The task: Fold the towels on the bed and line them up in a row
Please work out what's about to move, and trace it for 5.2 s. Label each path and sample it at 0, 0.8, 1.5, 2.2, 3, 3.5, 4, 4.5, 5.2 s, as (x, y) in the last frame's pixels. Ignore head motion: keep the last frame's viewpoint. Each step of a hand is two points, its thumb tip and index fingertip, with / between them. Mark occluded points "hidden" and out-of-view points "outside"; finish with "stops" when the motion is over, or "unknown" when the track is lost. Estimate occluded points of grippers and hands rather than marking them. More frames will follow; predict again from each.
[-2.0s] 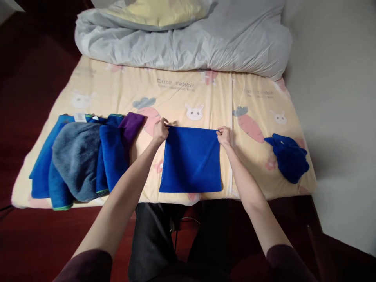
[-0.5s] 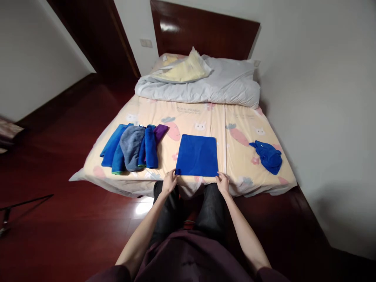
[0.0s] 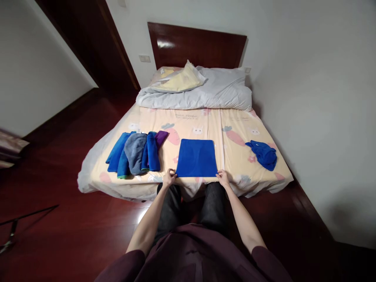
left hand: (176, 175)/(175, 172) (177, 178)/(180, 174) (180, 172)/(182, 171) (177, 170)/(177, 170) (175, 172)/(174, 174) (176, 171)/(174, 175) (182, 177)/(184, 172) (181, 177)/(186, 170) (179, 176)/(179, 175)
right hand: (216, 174)/(216, 173) (216, 179)/(214, 174) (214, 173)/(211, 171) (212, 172)/(212, 173) (214, 172)/(215, 177) (213, 172)/(217, 175) (208, 175)/(205, 172) (209, 175)/(204, 172) (212, 177)/(211, 174)

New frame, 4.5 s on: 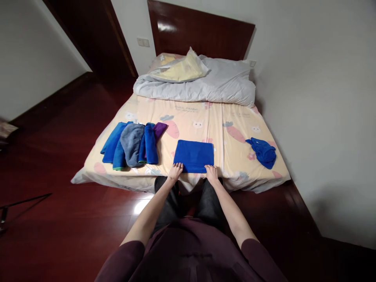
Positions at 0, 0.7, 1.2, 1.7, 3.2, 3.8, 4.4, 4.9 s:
left hand: (179, 171)/(184, 164) (177, 170)/(178, 169) (175, 167)/(174, 169) (175, 169)/(174, 170) (177, 176)/(183, 168) (173, 173)/(178, 166) (176, 168)/(176, 166) (174, 167)/(173, 166)

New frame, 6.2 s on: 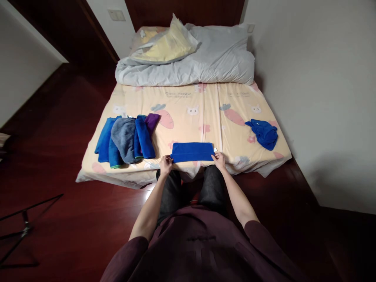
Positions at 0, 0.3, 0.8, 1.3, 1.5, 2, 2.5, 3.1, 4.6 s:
small square blue towel: (193, 152) (193, 152) (193, 151) (194, 158) (194, 158) (193, 157) (193, 156) (191, 156) (162, 142)
left hand: (172, 159)/(171, 157) (173, 159)/(176, 153) (177, 161)/(181, 151) (175, 165)/(178, 160) (177, 163)/(176, 160) (174, 157)/(172, 161) (176, 154)/(173, 158) (192, 193)/(194, 192) (178, 157)/(169, 149)
right hand: (211, 154)/(213, 154) (212, 155)/(209, 154) (210, 159)/(206, 153) (214, 162)/(210, 158) (212, 160)/(211, 157) (210, 154)/(212, 156) (208, 153)/(212, 155) (185, 159)/(183, 149) (147, 143)/(154, 135)

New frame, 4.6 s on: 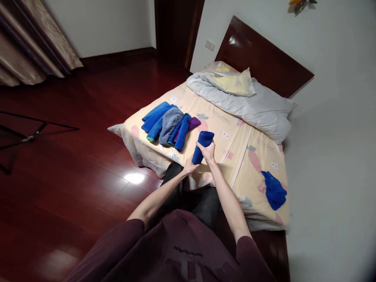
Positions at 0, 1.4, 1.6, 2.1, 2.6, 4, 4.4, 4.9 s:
small square blue towel: (201, 146) (196, 135) (196, 135) (196, 135) (190, 132) stops
long blue towel: (274, 190) (274, 190) (274, 190) (274, 190) (274, 190) (274, 190) (275, 191) (242, 189)
left hand: (201, 165)/(197, 153) (193, 150)/(191, 144) (193, 150)/(191, 144) (193, 150)/(191, 143) (194, 150)/(187, 137) (197, 150)/(197, 148) (191, 198)/(193, 197) (217, 196)/(223, 190)
right hand: (197, 141)/(202, 138) (192, 127)/(198, 127) (191, 129)/(197, 128) (191, 129)/(197, 129) (192, 136)/(208, 133) (269, 204)/(269, 199) (266, 198)/(264, 193) (227, 197)/(224, 196)

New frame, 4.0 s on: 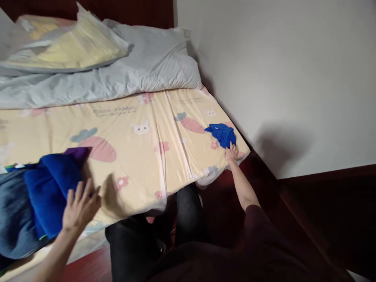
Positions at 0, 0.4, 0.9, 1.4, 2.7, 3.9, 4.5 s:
long blue towel: (224, 136) (225, 140) (191, 190) (185, 202) (181, 215) (163, 250) outside
left hand: (100, 197)/(104, 189) (152, 247)/(156, 237) (165, 230)/(167, 214) (160, 242)/(159, 236) (152, 272)/(164, 262) outside/(145, 277) outside
right hand: (227, 152)/(225, 148) (219, 155)/(216, 152) (173, 221)/(171, 223) (170, 234)/(168, 230) (166, 238)/(161, 237) (154, 256)/(149, 251) (197, 215)/(187, 216)

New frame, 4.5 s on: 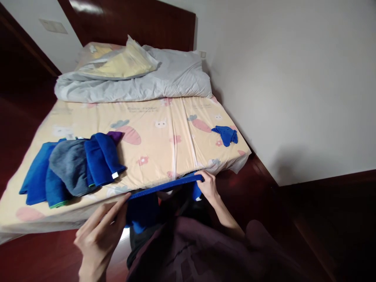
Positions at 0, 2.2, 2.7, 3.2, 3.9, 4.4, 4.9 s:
long blue towel: (164, 190) (157, 192) (161, 192) (173, 195) (170, 129) (175, 147) (178, 149)
right hand: (201, 178)/(193, 176) (243, 156)/(240, 155) (249, 164)/(246, 165) (243, 156)/(243, 155) unknown

